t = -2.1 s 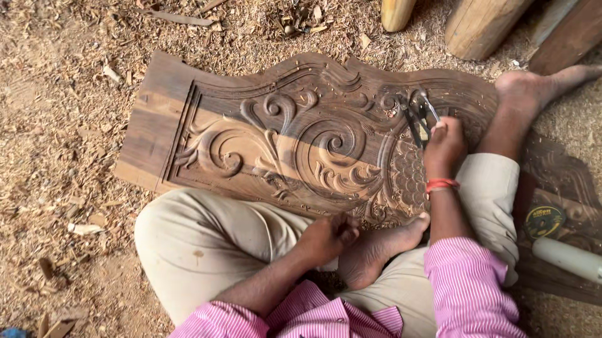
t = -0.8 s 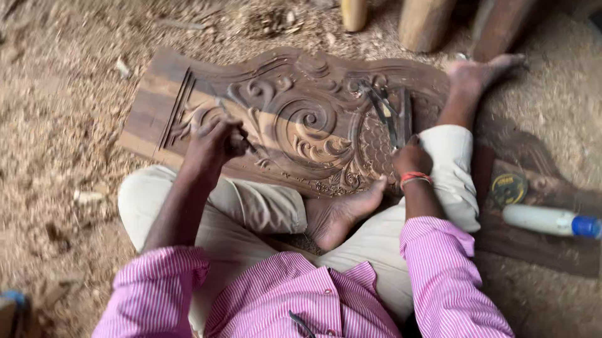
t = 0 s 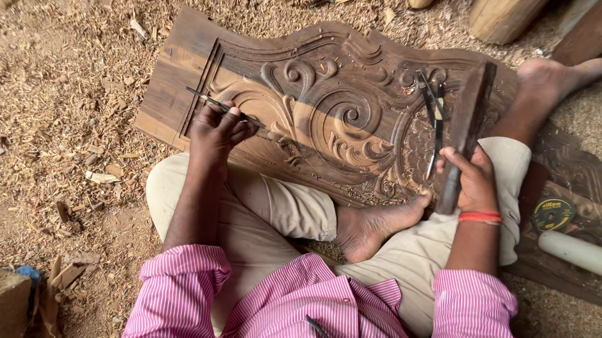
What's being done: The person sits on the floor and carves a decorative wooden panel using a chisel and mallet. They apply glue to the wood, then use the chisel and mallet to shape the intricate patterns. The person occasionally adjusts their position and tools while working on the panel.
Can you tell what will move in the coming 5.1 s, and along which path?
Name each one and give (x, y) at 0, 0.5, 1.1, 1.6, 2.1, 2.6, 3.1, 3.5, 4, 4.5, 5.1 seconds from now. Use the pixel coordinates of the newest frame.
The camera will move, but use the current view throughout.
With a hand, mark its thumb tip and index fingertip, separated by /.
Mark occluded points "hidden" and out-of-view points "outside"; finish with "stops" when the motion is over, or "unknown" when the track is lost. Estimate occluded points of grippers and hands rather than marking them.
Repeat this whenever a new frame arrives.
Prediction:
thin metal carving chisel: (229, 110) (239, 112) (270, 123) (228, 73) (280, 93) (287, 98) (333, 60) (336, 65) (364, 61) (354, 68) (353, 68)
dark wooden bar mallet: (466, 136) (402, 155) (396, 153) (389, 148) (392, 145) (397, 154) (391, 143) (391, 127) (403, 112) (409, 111) (402, 106)
left hand: (235, 110)/(233, 105) (244, 113)/(245, 106) (272, 126)/(268, 124) (238, 74)/(233, 73) (282, 90)/(282, 84) (289, 104)/(288, 94) (329, 68)/(329, 68) (334, 67)/(336, 63) (359, 61)/(365, 59) (351, 66)/(352, 67) (351, 69)/(354, 67)
right hand: (448, 151)/(450, 145) (386, 171)/(394, 144) (389, 164)/(389, 149) (388, 155)/(385, 141) (390, 152)/(387, 139) (393, 158)/(389, 146) (387, 154)/(385, 145) (384, 147)/(390, 133) (389, 139)/(401, 121) (395, 137)/(407, 119) (389, 137)/(402, 116)

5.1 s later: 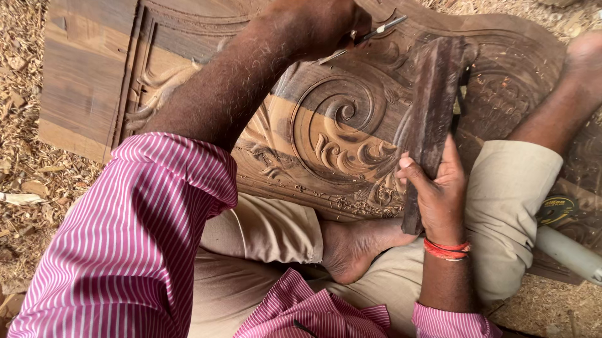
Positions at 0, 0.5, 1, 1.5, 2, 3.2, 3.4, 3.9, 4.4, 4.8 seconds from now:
dark wooden bar mallet: (430, 131) (456, 88) (430, 77) (460, 76) (417, 75) (451, 70) (413, 69) (449, 71) (444, 73) (414, 64)
left hand: (357, 43)/(360, 37) (357, 44)/(360, 43) (351, 40)/(357, 36) (346, 44)/(350, 42) (348, 37)/(353, 37) (343, 40)/(351, 36) (346, 37)/(353, 35) (340, 36)/(353, 35) stops
right hand: (404, 160)/(423, 127) (423, 123)/(481, 87) (403, 110)/(458, 66) (415, 105)/(464, 80) (402, 108)/(443, 64) (417, 97)/(462, 69) (407, 101)/(450, 64) (418, 92)/(465, 59) (408, 94)/(453, 57) (410, 97)/(455, 55)

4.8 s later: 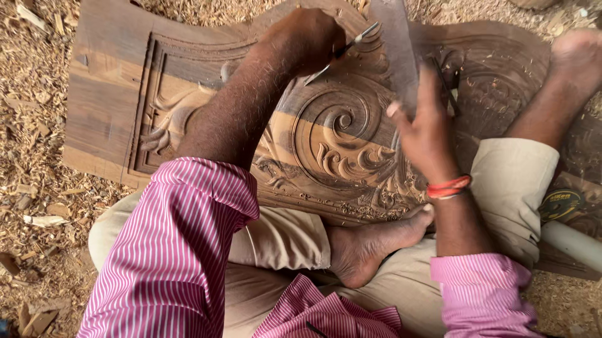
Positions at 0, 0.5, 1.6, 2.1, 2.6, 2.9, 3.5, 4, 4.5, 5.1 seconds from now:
thin metal carving chisel: (341, 53) (340, 54) (335, 52) (335, 52) (332, 53) (331, 55) (330, 54) (328, 58) (327, 57) (322, 56)
dark wooden bar mallet: (403, 75) (421, 75) (425, 68) (442, 62) (400, 68) (397, 68) (439, 60) (395, 68) (407, 66) (389, 64)
left hand: (332, 49)/(340, 51) (332, 50)/(337, 52) (328, 52)/(331, 53) (326, 55)/(331, 53) (325, 57)/(327, 53) (325, 54)/(327, 55) (326, 56)/(325, 57) (324, 57)/(319, 58) (325, 62)/(328, 59) (320, 63)/(325, 61)
right hand: (402, 106)/(440, 65) (404, 101)/(443, 61) (404, 95)/(444, 51) (407, 82)/(452, 43) (399, 101)/(425, 46) (399, 95)/(434, 45) (407, 78)/(449, 25) (391, 97)/(417, 39) (395, 97)/(422, 34) (384, 101)/(403, 43)

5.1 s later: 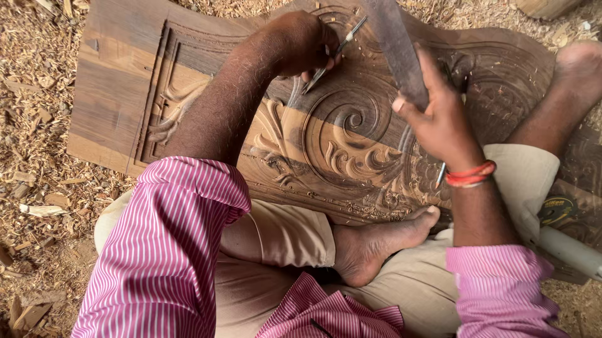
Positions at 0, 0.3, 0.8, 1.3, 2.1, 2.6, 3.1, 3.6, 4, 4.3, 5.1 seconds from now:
thin metal carving chisel: (335, 54) (338, 54) (334, 58) (334, 55) (332, 54) (326, 57) (324, 54) (323, 54) (322, 54) (319, 54) (286, 120)
dark wooden bar mallet: (403, 66) (449, 59) (401, 68) (436, 58) (446, 54) (397, 62) (434, 47) (403, 51) (414, 52) (399, 52) (401, 178)
left hand: (333, 61)/(337, 59) (333, 62)/(338, 59) (331, 65)/(335, 62) (330, 64)/(335, 60) (323, 59)/(329, 59) (320, 58)/(323, 61) (316, 62)/(321, 61) (318, 61)/(322, 58) (316, 62)/(320, 60) (314, 65)/(320, 61) (290, 126)/(291, 112)
right hand: (395, 103)/(419, 46) (413, 83)/(463, 29) (405, 100)/(428, 51) (414, 88)/(457, 34) (408, 82)/(457, 28) (407, 100)/(428, 38) (405, 80)/(444, 18) (403, 91)/(428, 29) (406, 91)/(429, 21) (397, 97)/(409, 32) (391, 188)/(390, 170)

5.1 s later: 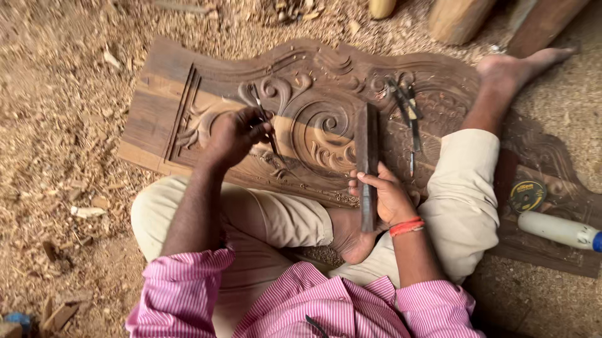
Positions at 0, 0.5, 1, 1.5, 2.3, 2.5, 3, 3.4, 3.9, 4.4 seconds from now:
thin metal carving chisel: (265, 122) (263, 105) (261, 95) (249, 123) (259, 60) (257, 60) (262, 66) (260, 61) (261, 61) (257, 50)
dark wooden bar mallet: (368, 167) (369, 179) (380, 188) (391, 188) (372, 77) (346, 40) (244, 5) (250, 5) (275, 3) (244, 1)
left hand: (268, 125)/(269, 117) (259, 101)/(260, 97) (264, 103)/(260, 97) (260, 124)/(263, 126) (269, 54)/(264, 56) (268, 54)/(263, 55) (269, 54)/(263, 59) (269, 50)/(262, 58) (270, 53)/(263, 56) (269, 52)/(261, 51)
right hand: (361, 176)/(359, 164) (363, 179)/(360, 172) (369, 187)/(368, 182) (390, 188)/(381, 184) (357, 100)/(363, 95) (336, 74)/(341, 57) (264, 1)/outside (259, 3)/outside (265, 10)/outside (267, 1)/outside

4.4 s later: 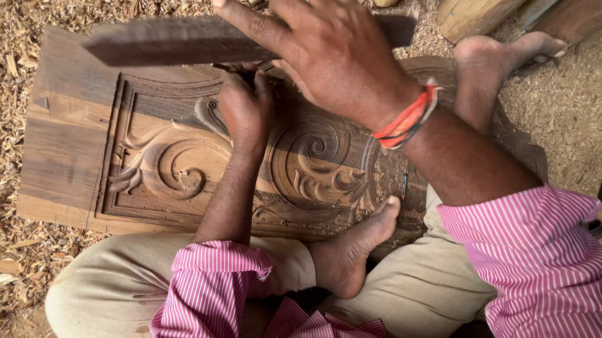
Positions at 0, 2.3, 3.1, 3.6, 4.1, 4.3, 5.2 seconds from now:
thin metal carving chisel: (245, 69) (280, 49) (291, 47) (300, 53) (304, 60) (306, 62) (315, 54)
dark wooden bar mallet: (249, 39) (337, 22) (362, 28) (377, 32) (394, 40) (376, 48) (408, 48)
left hand: (261, 74)/(250, 71) (279, 59)/(274, 49) (287, 61)/(284, 49) (297, 61)/(295, 49) (298, 60)/(300, 52) (301, 62)/(302, 52) (309, 85)/(302, 55)
right hand: (283, 41)/(235, 9) (358, 41)/(363, 24) unknown

